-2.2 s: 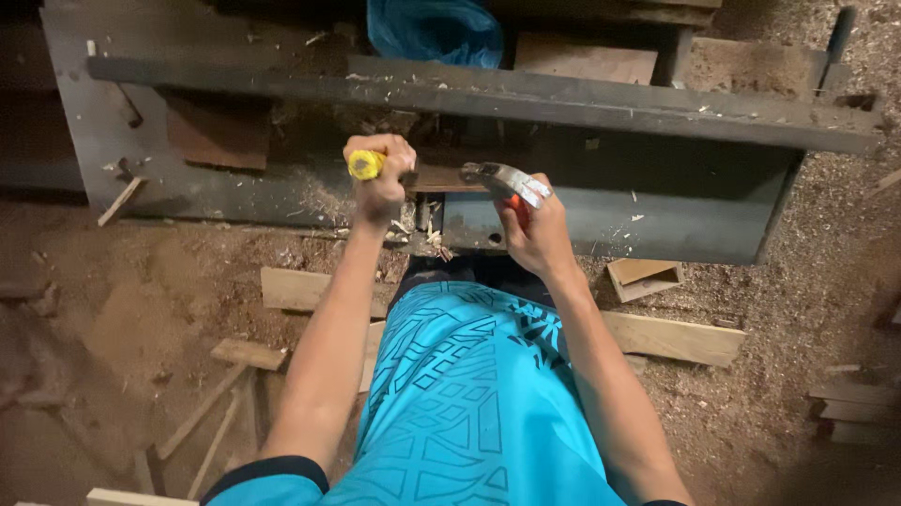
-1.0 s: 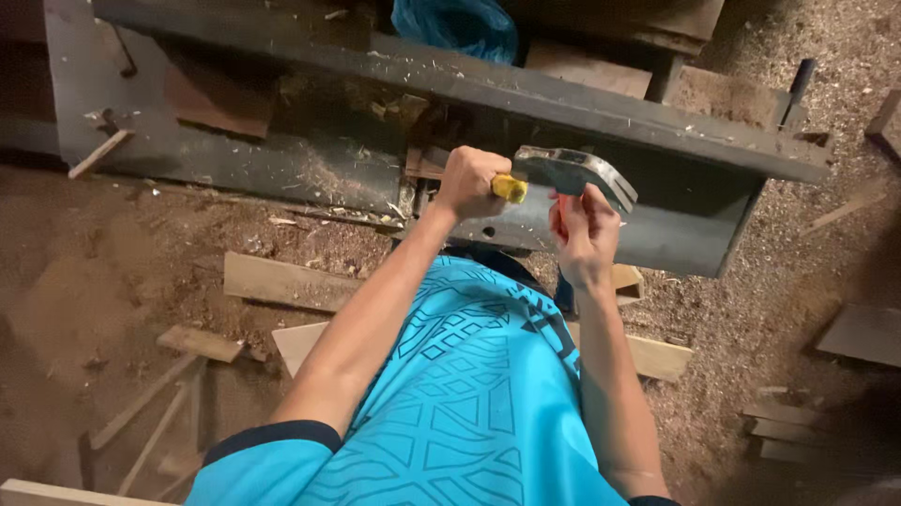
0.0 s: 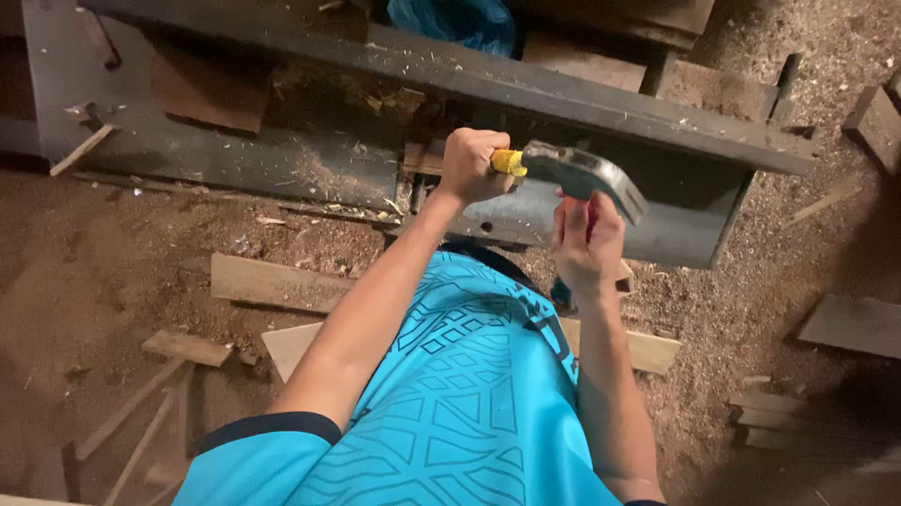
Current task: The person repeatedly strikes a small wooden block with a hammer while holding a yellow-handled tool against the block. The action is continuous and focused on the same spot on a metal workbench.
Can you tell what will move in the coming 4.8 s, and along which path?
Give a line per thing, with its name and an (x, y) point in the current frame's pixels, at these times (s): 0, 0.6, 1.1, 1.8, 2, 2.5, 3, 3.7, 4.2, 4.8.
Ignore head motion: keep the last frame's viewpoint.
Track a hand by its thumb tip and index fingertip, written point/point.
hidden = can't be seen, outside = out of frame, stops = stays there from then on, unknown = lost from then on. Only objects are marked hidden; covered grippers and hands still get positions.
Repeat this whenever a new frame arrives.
claw hammer with red and black handle: (580, 191) (576, 194) (656, 236) (657, 213) (561, 207) (587, 206) (636, 235) (572, 214) (617, 224) (547, 212)
yellow-handled chisel: (503, 162) (492, 159) (495, 166) (500, 169) (498, 170) (497, 166) (495, 181) (497, 164) (494, 169) (491, 171)
right hand: (574, 198)/(560, 202) (573, 209)/(570, 213) (613, 233)/(601, 230) (598, 227)/(587, 229) (593, 224)/(581, 228) (585, 225)/(575, 235) (596, 224)/(586, 229) (569, 238)/(565, 230) (584, 247)/(588, 243) (544, 231)/(548, 231)

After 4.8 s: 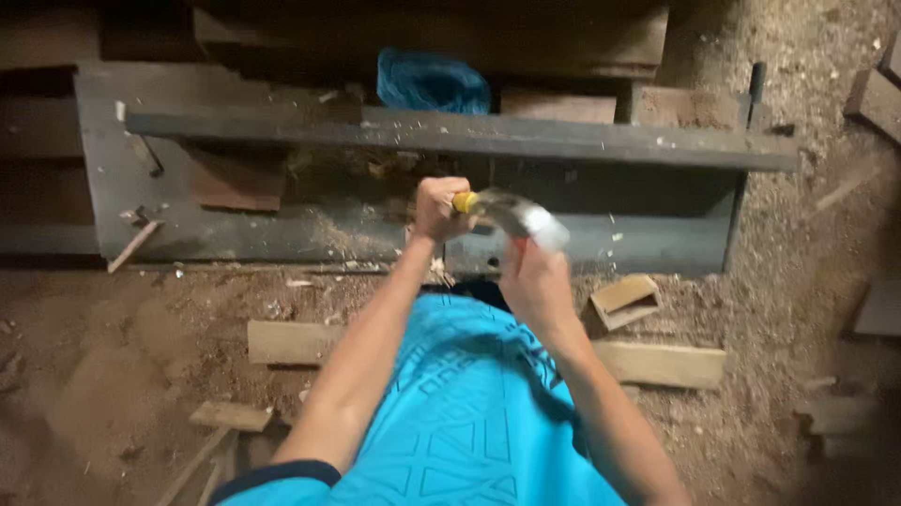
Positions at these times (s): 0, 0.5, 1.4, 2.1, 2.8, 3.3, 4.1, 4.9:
claw hammer with red and black handle: (518, 231) (515, 221) (575, 209) (514, 207) (507, 213) (529, 224) (575, 197) (596, 182)
yellow-handled chisel: (462, 202) (451, 191) (442, 183) (446, 184) (446, 184) (434, 190) (420, 180) (406, 179)
left hand: (472, 199)/(456, 199) (465, 193)/(449, 196) (455, 177)/(435, 186) (459, 181)/(440, 188) (455, 184)/(436, 186) (448, 182)/(427, 182) (434, 169)/(413, 178) (421, 170)/(404, 178)
right hand: (518, 249)/(523, 248) (527, 242)/(521, 245) (539, 230)/(536, 233) (519, 230)/(516, 238) (524, 236)/(522, 243) (527, 240)/(528, 245) (535, 214)/(539, 217) (500, 214)/(501, 216)

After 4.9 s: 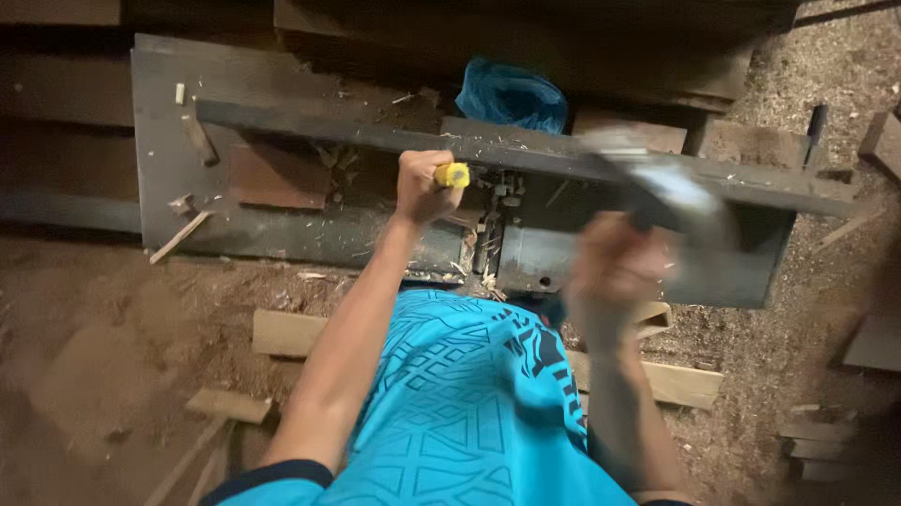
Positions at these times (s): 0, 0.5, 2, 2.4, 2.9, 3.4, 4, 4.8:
claw hammer with red and black handle: (650, 204) (689, 244) (524, 213) (526, 220) (541, 220) (590, 199) (582, 211) (614, 210)
yellow-handled chisel: (450, 176) (464, 175) (353, 173) (379, 167) (443, 212) (387, 179) (395, 183) (536, 225)
small reddish wooden block: (436, 200) (436, 200) (472, 209) (477, 211) (493, 214) (495, 199) stops
left hand: (467, 169)/(449, 174) (470, 168)/(450, 177) (392, 170)/(385, 186) (418, 172)/(406, 187) (470, 207)/(455, 213) (426, 176)/(422, 189) (431, 182)/(426, 196) (538, 230)/(529, 224)
right hand: (548, 223)/(548, 225) (551, 213)/(549, 216) (513, 233)/(524, 214) (514, 236)/(518, 211) (529, 220)/(533, 200) (573, 207)/(556, 206) (567, 220)/(556, 217) (594, 214)/(580, 213)

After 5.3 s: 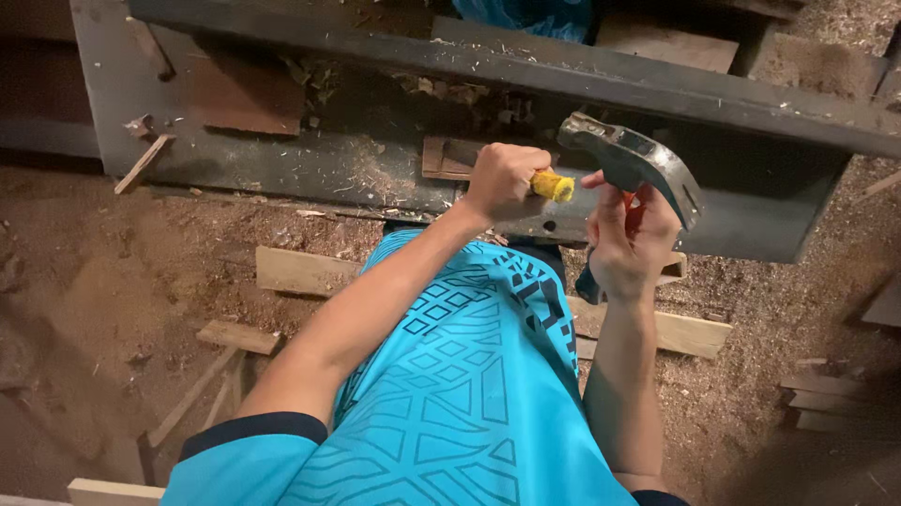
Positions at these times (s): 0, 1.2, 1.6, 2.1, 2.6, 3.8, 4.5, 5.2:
claw hammer with red and black handle: (628, 177) (620, 204) (665, 206) (625, 192) (685, 203) (729, 202) (654, 189) (600, 176)
yellow-handled chisel: (549, 184) (506, 145) (521, 145) (522, 154) (518, 153) (491, 139) stops
left hand: (546, 186)/(535, 179) (521, 143)/(499, 148) (533, 151)/(506, 158) (538, 153)/(510, 156) (519, 156)/(499, 156) (506, 147)/(482, 145) (500, 142)/(483, 144) (506, 147)/(485, 147)
right hand: (611, 187)/(598, 174) (594, 203)/(586, 211) (621, 213)/(615, 218) (623, 209)/(620, 211) (647, 222)/(645, 224) (593, 218)/(594, 207) (605, 211)/(605, 219) (599, 199)/(593, 204)

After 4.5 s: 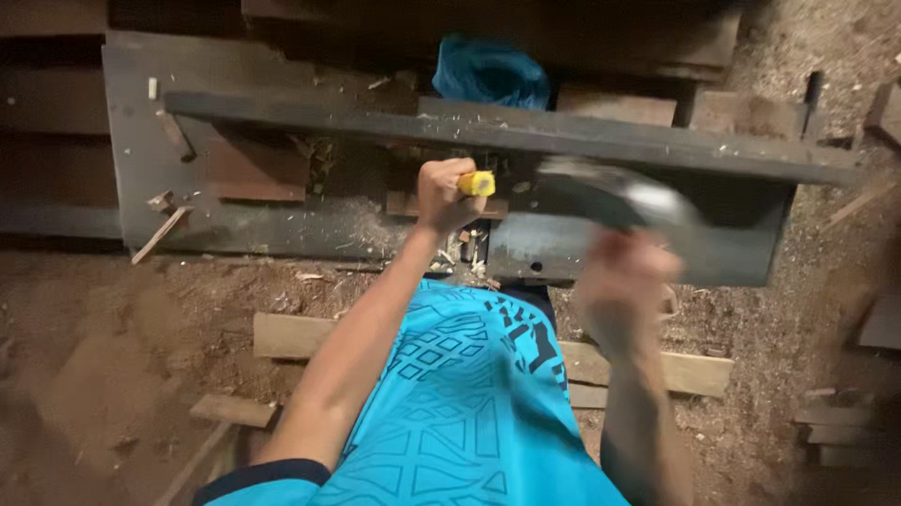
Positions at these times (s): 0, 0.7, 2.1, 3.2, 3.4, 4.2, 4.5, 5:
claw hammer with red and black handle: (619, 211) (572, 203) (480, 191) (490, 205) (491, 204) (492, 202) (494, 200) (529, 168)
yellow-handled chisel: (476, 184) (477, 183) (305, 189) (316, 163) (317, 159) (340, 175) (367, 175) (421, 174)
small reddish wooden block: (446, 205) (446, 205) (422, 183) (443, 194) (445, 195) (449, 193) (449, 194) (441, 215)
left hand: (484, 181)/(469, 184) (489, 185)/(470, 186) (338, 175)/(334, 195) (352, 158)/(344, 177) (354, 155)/(346, 175) (380, 170)/(372, 185) (403, 170)/(399, 186) (446, 172)/(429, 188)
right hand: (580, 233)/(581, 241) (572, 222)/(568, 228) (458, 209)/(471, 182) (477, 223)/(493, 194) (478, 223)/(495, 195) (479, 219)/(494, 194) (487, 217)/(498, 192) (520, 182)/(518, 182)

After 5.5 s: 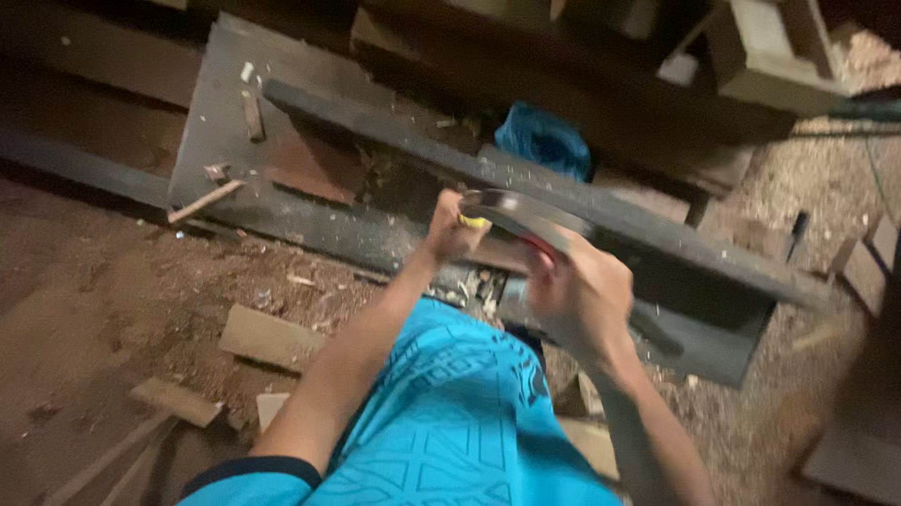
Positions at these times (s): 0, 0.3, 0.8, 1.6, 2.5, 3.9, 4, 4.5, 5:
claw hammer with red and black handle: (532, 239) (522, 238) (539, 228) (540, 223) (496, 227) stops
yellow-handled chisel: (472, 221) (461, 213) (470, 214) (445, 196) (338, 210) (437, 169) (422, 173) (400, 181) (441, 182)
small reddish wooden block: (493, 253) (493, 253) (493, 253) (493, 253) (458, 235) (462, 237) stops
left hand: (490, 218)/(482, 222) (485, 217)/(473, 220) (484, 211)/(475, 213) (466, 200)/(455, 208) (379, 198)/(369, 217) (464, 183)/(468, 161) (457, 176)/(459, 175) (438, 176)/(436, 191) (477, 180)/(460, 199)
right hand: (541, 254)/(545, 240) (534, 245)/(526, 223) (536, 235)/(537, 221) (530, 239)/(532, 233) (472, 257)/(504, 223) (475, 256)/(513, 220) stops

